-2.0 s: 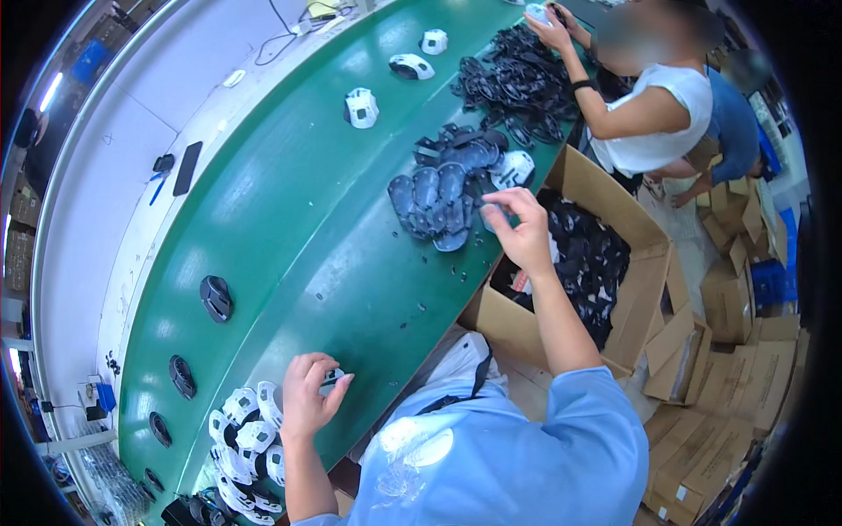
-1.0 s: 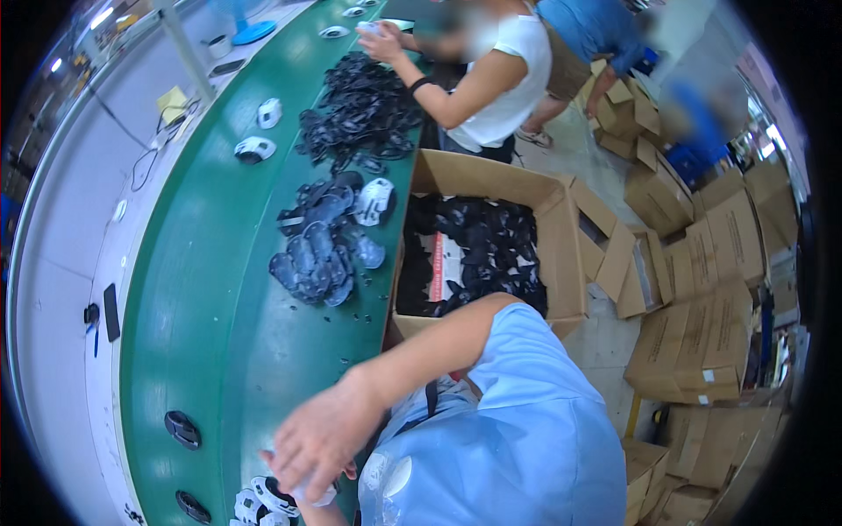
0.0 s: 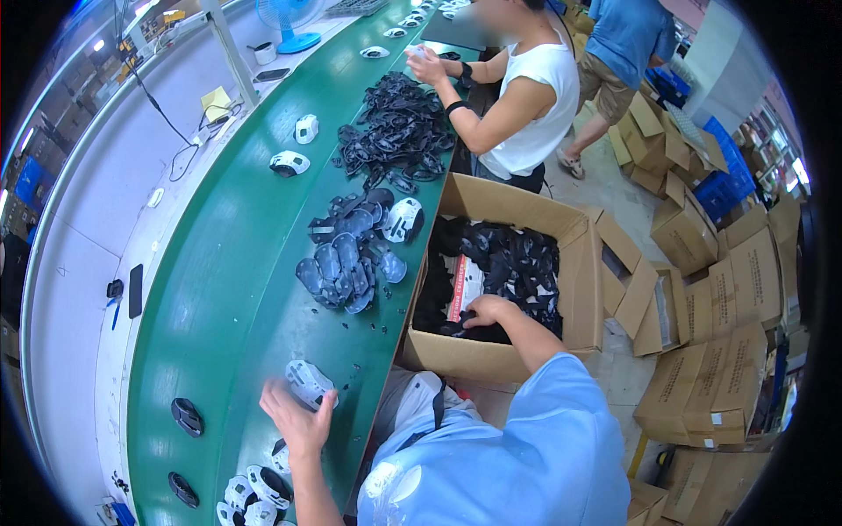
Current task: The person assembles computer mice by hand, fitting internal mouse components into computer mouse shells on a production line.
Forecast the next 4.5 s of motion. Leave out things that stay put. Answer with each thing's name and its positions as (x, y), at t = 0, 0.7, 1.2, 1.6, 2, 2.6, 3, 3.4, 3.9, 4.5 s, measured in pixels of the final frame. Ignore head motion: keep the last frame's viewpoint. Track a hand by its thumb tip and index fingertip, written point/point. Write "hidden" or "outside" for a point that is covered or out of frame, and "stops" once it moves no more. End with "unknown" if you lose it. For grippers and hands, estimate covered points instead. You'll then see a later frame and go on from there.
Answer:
white mouse shell frame: (309, 384) (301, 407) (278, 444) (289, 460) (262, 471) (262, 468) (264, 462) (288, 462) (295, 484) (311, 486)
black mouse side grip: (464, 317) (432, 260) (283, 418) (274, 433) (265, 459) (273, 455) (274, 448) (278, 453) (282, 459) (287, 466)
left hand: (326, 394)/(289, 380) (305, 412)/(269, 389) (272, 456)/(270, 452) (271, 452)/(265, 439) (260, 465)/(249, 465) (254, 467)/(246, 464) (257, 462)/(247, 457) (266, 456)/(265, 441) (273, 498)/(270, 476) (280, 516)/(281, 474)
right hand: (465, 324)/(472, 313) (440, 277)/(434, 268) (291, 403)/(286, 412) (285, 426)/(269, 413) (286, 465)/(261, 448) (293, 459)/(269, 447) (298, 460)/(276, 446) (283, 449)/(277, 440) (303, 474)/(287, 466) (304, 460)/(289, 457)

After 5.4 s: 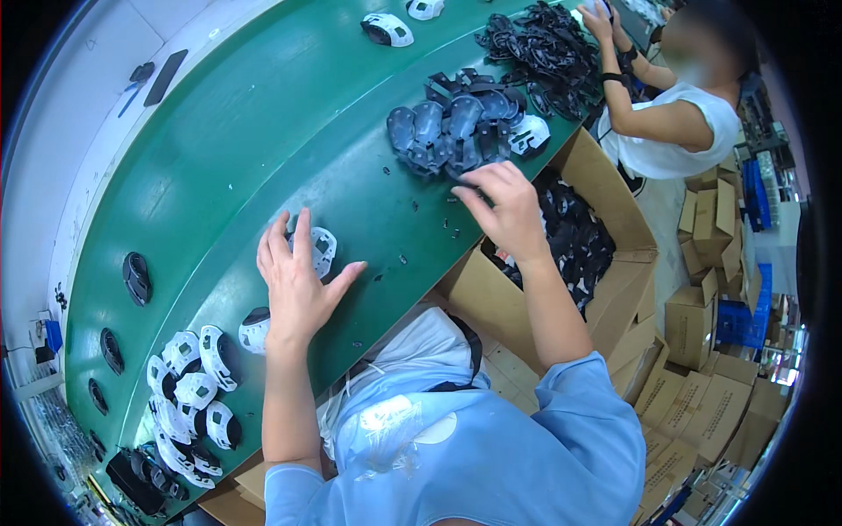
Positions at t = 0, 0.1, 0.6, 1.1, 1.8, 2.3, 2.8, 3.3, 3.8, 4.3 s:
white mouse shell frame: (317, 250) (314, 251) (314, 251) (314, 251) (314, 251) (314, 251) (314, 251) (314, 251) (270, 330) (277, 329)
black mouse top cover: (467, 168) (476, 155) (282, 319) (290, 310) (318, 340) (319, 337) (335, 378) (415, 259) (280, 320) (271, 333)
left hand: (342, 259)/(301, 214) (344, 266)/(303, 224) (264, 327)/(290, 318) (279, 326)/(272, 316) (277, 344)/(299, 356) (279, 338)/(313, 344) (323, 347)/(333, 366) (334, 274)/(293, 237) (245, 383)/(247, 275) (260, 371)/(253, 286)
right hand: (464, 190)/(469, 173) (480, 168)/(480, 164) (335, 295)/(322, 272) (300, 309)/(290, 289) (325, 293)/(324, 310) (310, 307)/(304, 298) (381, 312)/(352, 284) (426, 284)/(402, 249) (309, 335)/(289, 298) (307, 354)/(276, 326)

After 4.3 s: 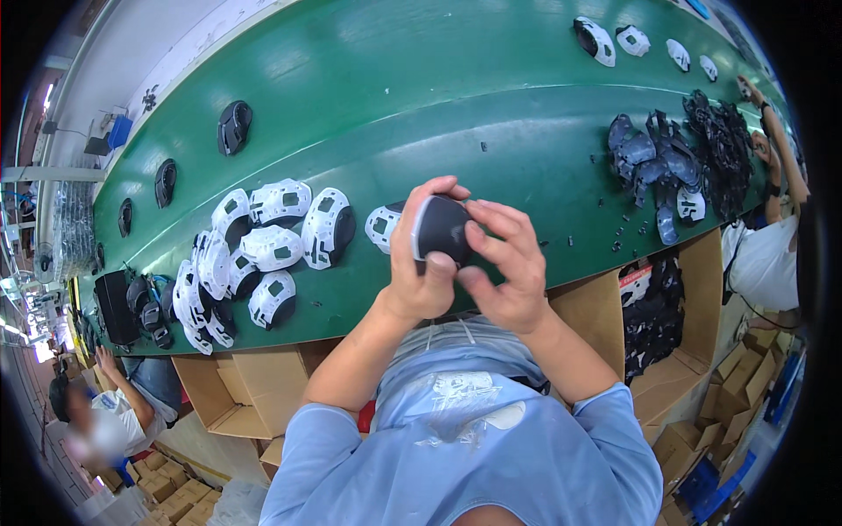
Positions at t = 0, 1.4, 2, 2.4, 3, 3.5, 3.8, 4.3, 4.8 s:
white mouse shell frame: (432, 230) (362, 281) (331, 52) (295, 87) stops
white mouse shell frame: (384, 227) (384, 227) (384, 227) (384, 227) (478, 244) (458, 273) (417, 273) (417, 264) (408, 263)
black mouse top cover: (446, 229) (407, 271) hidden hidden hidden hidden hidden hidden hidden
black mouse side grip: hidden hidden hidden hidden (659, 268) (519, 209) (494, 220) (463, 245) (449, 262)
left hand: (436, 259)/(443, 173) (363, 285)/(359, 257) (377, 86)/(368, 67) (385, 280)/(393, 204) (483, 271)/(475, 224) (455, 306)/(436, 249) (404, 248)/(416, 243) (397, 240)/(412, 234) (390, 243)/(403, 238)
right hand: (456, 272)/(459, 225) (401, 307)/(404, 239) (697, 319)/(707, 313) (619, 298)/(629, 292) (650, 270)/(656, 247) (504, 213)/(494, 180) (526, 199)/(494, 190) (487, 245)/(492, 211) (453, 283)/(452, 239)

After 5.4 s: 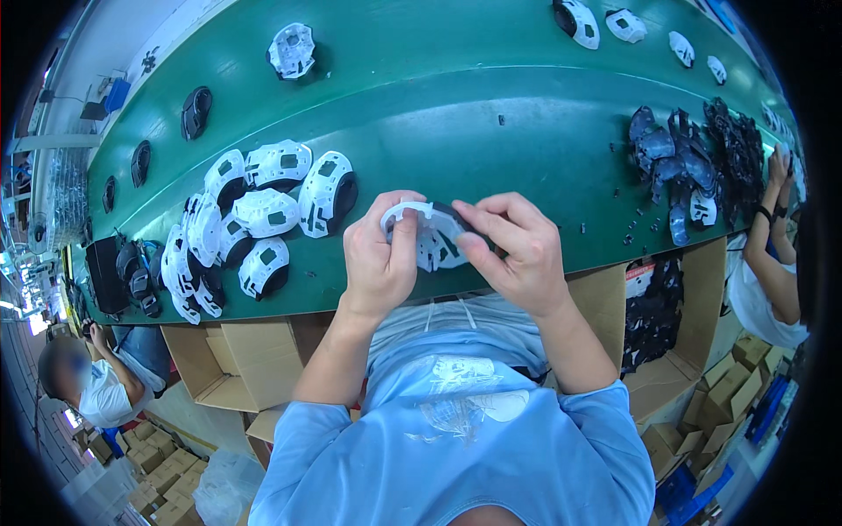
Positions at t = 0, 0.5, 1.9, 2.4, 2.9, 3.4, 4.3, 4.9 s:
white mouse shell frame: (426, 233) (421, 227) (477, 153) stops
black mouse side grip: (455, 218) (433, 203) hidden hidden hidden hidden hidden hidden
black mouse top cover: hidden hidden (590, 227) (501, 191) (483, 199) (499, 227) (491, 237) (442, 258)
left hand: (410, 211)/(417, 202) (405, 198)/(428, 199) (579, 241)/(574, 218) (479, 205)/(473, 194) (481, 190)/(475, 185) (491, 183)/(495, 200) (481, 198)/(485, 205) (438, 239)/(429, 206)
right hand: (459, 241)/(460, 205) (441, 217)/(447, 211) (628, 222)/(638, 162) (514, 190)/(510, 176) (507, 193)/(503, 182) (519, 205)/(512, 208) (517, 220)/(501, 204) (469, 250)/(448, 218)

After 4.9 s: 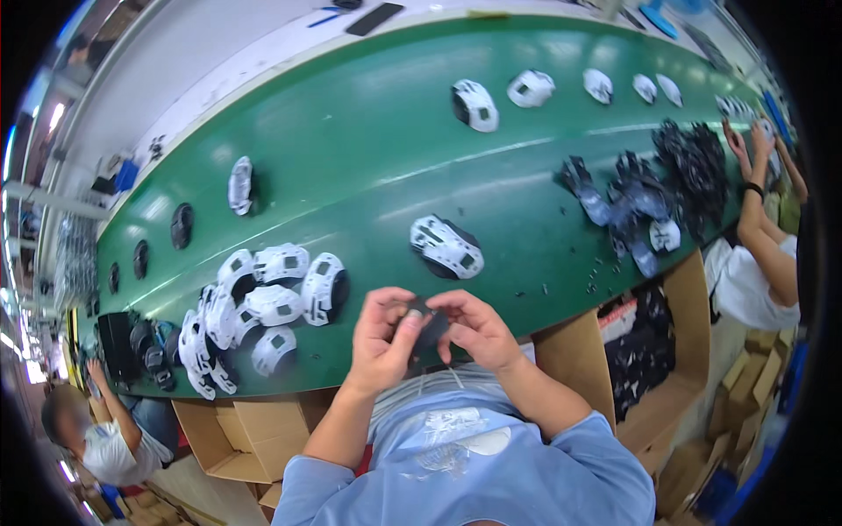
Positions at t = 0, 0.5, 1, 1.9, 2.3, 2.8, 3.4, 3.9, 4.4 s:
white mouse shell frame: (446, 246) (446, 246) (446, 246) (446, 246) (446, 246) (417, 236) (411, 273) (419, 283) (429, 288)
black mouse side grip: hidden hidden hidden hidden hidden (395, 237) (418, 302) hidden hidden
black mouse top cover: (428, 333) (440, 321) (449, 331) (478, 302) (537, 277) (529, 255) (434, 265) (432, 283) (443, 283)
left hand: (423, 317)/(414, 291) (431, 310)/(421, 286) (439, 321)/(432, 298) (467, 296)/(473, 276) (476, 273)/(470, 203) (433, 262)/(405, 241) (405, 310)/(390, 222) (420, 320)/(407, 232) (442, 327)/(417, 238)
right hand: (450, 324)/(430, 299) (467, 335)/(455, 310) (475, 302)/(454, 286) (509, 305)/(509, 266) (573, 273)/(555, 242) (538, 271)/(544, 240) (446, 293)/(457, 253) (437, 308)/(446, 272) (447, 307)/(454, 273)

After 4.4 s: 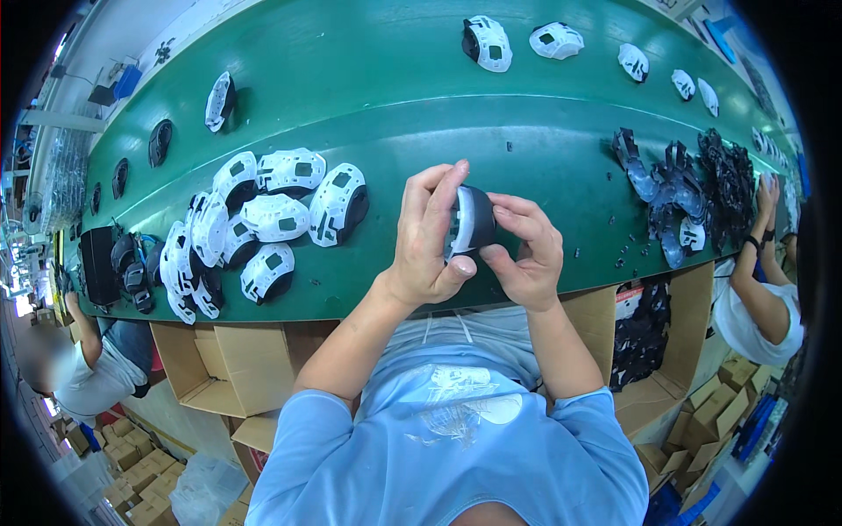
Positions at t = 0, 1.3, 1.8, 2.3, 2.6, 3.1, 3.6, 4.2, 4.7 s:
white mouse shell frame: (464, 221) (457, 224) (444, 213) (437, 217) (449, 243) (440, 255) (319, 124) (253, 57) (253, 57)
black mouse top cover: (482, 218) (470, 225) (437, 204) (430, 211) (456, 243) (445, 254) hidden hidden hidden
white mouse shell frame: (487, 43) (487, 43) (487, 43) (487, 43) (487, 43) (487, 43) (487, 43) outside outside
white mouse shell frame: (556, 41) (556, 41) (556, 41) (556, 41) (556, 41) (556, 41) (556, 41) (529, 31) (520, 18)
left hand: (479, 269)/(458, 162) (468, 259)/(461, 168) (394, 184)/(454, 142) (397, 200)/(448, 153) (462, 260)/(462, 205) (446, 273)/(426, 257) (351, 21)/(323, 10) (522, 60)/(486, 28) (504, 67)/(472, 26)
right hand: (478, 247)/(494, 210) (470, 258)/(475, 214) (474, 259)/(465, 227) (438, 275)/(455, 228) (466, 280)/(473, 215) (452, 277)/(454, 226) (530, 130)/(525, 95) (543, 58)/(549, 34) (534, 40)/(539, 31)

